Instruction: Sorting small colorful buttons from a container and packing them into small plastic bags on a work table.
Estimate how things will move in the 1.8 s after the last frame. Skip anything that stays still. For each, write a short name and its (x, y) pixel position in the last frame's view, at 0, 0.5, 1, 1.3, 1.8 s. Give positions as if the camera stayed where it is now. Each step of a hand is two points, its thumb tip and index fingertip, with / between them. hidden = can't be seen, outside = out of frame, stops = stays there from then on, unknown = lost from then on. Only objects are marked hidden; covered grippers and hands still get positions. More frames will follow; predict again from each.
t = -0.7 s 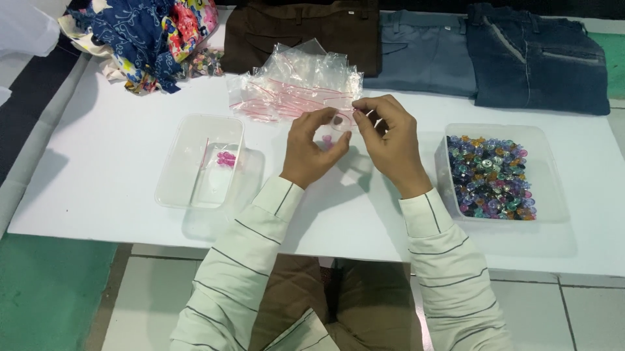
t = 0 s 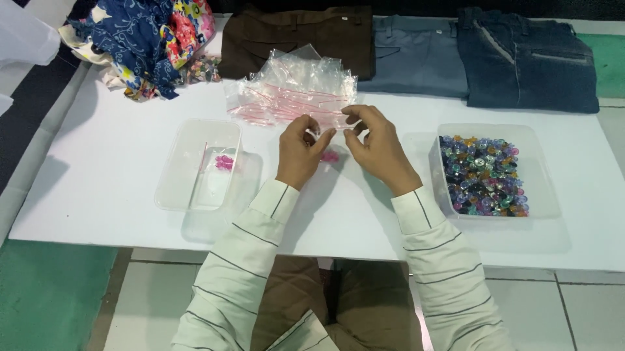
small clear zip bag of pink buttons: (330, 144) (327, 155) (323, 152) (323, 152) (304, 162)
left hand: (333, 132)/(318, 133) (317, 137)/(306, 151) (309, 142)/(305, 144) (311, 142)/(306, 139) (283, 148)/(281, 145)
right hand: (348, 133)/(341, 114) (338, 155)/(334, 149) (332, 156)/(332, 153) (325, 162)/(333, 146) (316, 158)/(311, 151)

